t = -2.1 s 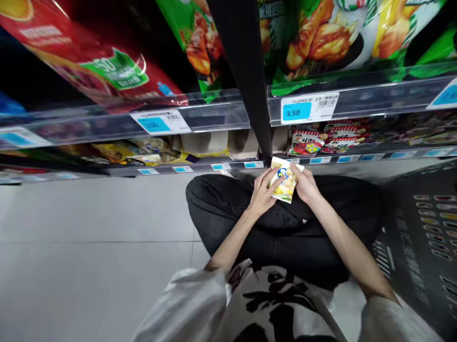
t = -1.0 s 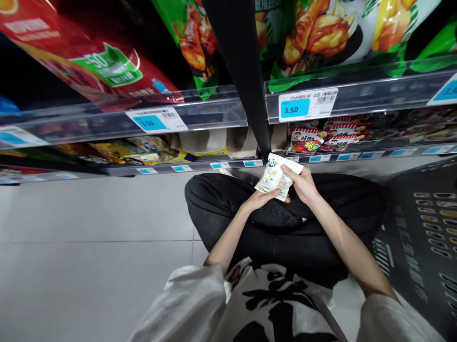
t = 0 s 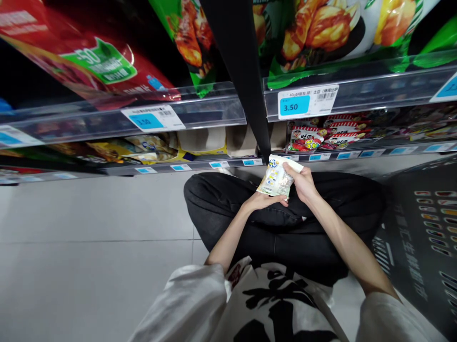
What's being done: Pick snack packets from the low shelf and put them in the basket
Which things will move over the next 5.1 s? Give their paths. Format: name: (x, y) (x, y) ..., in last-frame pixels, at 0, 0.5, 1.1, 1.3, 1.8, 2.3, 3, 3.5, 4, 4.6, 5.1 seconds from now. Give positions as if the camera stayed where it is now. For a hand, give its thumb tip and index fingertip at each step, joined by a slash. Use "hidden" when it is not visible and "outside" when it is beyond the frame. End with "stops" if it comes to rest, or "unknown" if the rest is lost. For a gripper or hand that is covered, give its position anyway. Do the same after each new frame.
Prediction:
pale yellow and white snack packet: (278, 178) (279, 178) (279, 177) (279, 177) (279, 179) (279, 179) (278, 178) (275, 180) (269, 213) (271, 190) (265, 190)
left hand: (286, 197)/(288, 199) (287, 198)/(288, 198) (287, 199)/(289, 188) (286, 196)/(283, 177) (285, 198)/(283, 181) (285, 200)/(284, 181) (285, 197)/(283, 182) (284, 197)/(281, 186) (278, 232)/(279, 229) (278, 213)/(269, 190) (277, 207)/(258, 175)
right hand: (283, 163)/(282, 164) (283, 163)/(282, 163) (284, 161)/(282, 163) (284, 161)/(281, 164) (283, 163)/(281, 166) (283, 162)/(280, 166) (283, 162)/(280, 165) (277, 164)/(277, 167) (266, 189)/(264, 183) (266, 191)/(263, 183) (267, 196)/(255, 177)

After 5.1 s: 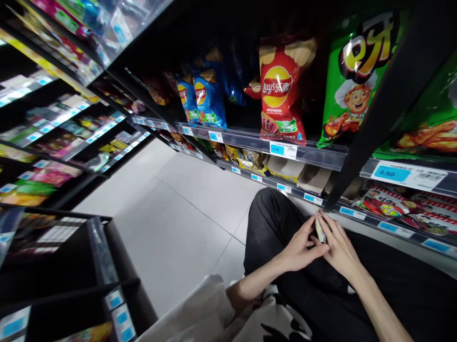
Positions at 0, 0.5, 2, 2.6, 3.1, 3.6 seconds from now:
pale yellow and white snack packet: (321, 230) (308, 230) (250, 158) (253, 160) hidden hidden
left hand: (331, 251)/(319, 213) (304, 228)/(301, 217) (251, 162)/(255, 151) (257, 166)/(261, 156) (258, 169)/(262, 159) (265, 171)/(268, 161)
right hand: (318, 237)/(316, 213) (310, 243)/(306, 220) (319, 236)/(313, 226) stops

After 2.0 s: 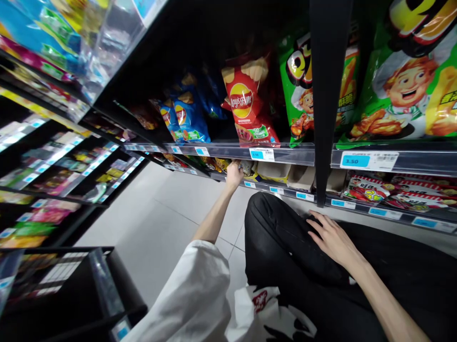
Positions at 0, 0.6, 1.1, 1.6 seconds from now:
left hand: (241, 169)/(243, 159) (247, 173)/(250, 162) (249, 175)/(252, 165) (256, 176)/(257, 166)

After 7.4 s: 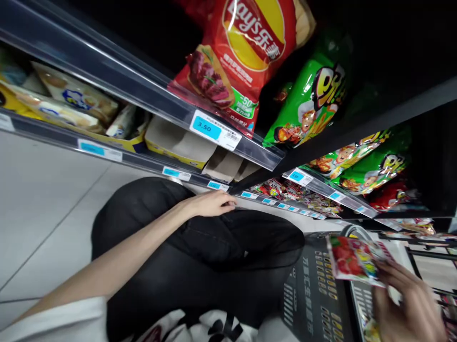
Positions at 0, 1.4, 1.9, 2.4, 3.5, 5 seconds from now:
red and white strawberry candy packet: (355, 259) (247, 203) (249, 205) (252, 210) (258, 215) (259, 215)
left hand: (234, 207)/(237, 207) (245, 220)/(242, 203) (246, 222)/(240, 209) (251, 229)/(245, 220) (252, 235)/(251, 230) (254, 236)/(249, 234)
right hand: (364, 268)/(363, 273) (258, 199)/(249, 200) (261, 198)/(255, 200) (265, 198)/(256, 199) (268, 207)/(254, 204) (276, 202)/(259, 193)

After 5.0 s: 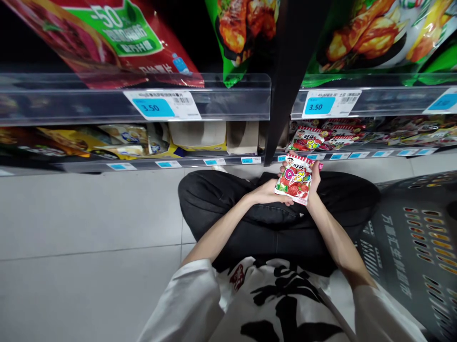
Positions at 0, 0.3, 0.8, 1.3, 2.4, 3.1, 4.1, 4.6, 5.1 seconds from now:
red and white strawberry candy packet: (296, 178) (297, 177) (299, 170) (300, 171) (287, 169) stops
left hand: (294, 203)/(292, 199) (293, 200)/(291, 193) (290, 188)/(284, 173) (288, 191)/(300, 180) (282, 171)/(282, 170) (289, 184)/(285, 173) (289, 187)/(285, 174) (288, 183)/(285, 173) (288, 182)/(284, 172)
right hand: (313, 157)/(290, 152) (314, 156)/(293, 152) (321, 154)/(295, 152) (313, 155)/(292, 154) (292, 160)/(293, 160) (301, 156)/(295, 159) stops

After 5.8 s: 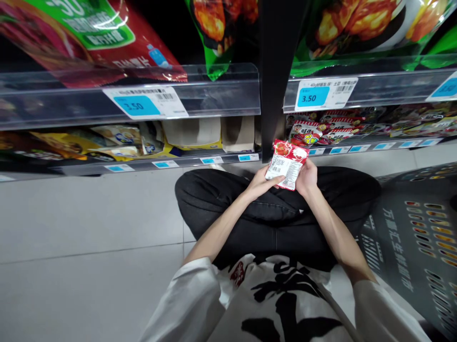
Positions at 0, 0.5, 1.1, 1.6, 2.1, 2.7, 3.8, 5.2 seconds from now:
left hand: (286, 177)/(282, 169) (288, 179)/(285, 177) (285, 178)/(282, 166) (286, 184)/(283, 163) (280, 166)/(283, 170) stops
right hand: (303, 152)/(293, 156) (290, 160)/(285, 166) (289, 163)/(292, 159) (292, 160)/(295, 157) (288, 156)/(289, 152) (298, 153)/(293, 152) stops

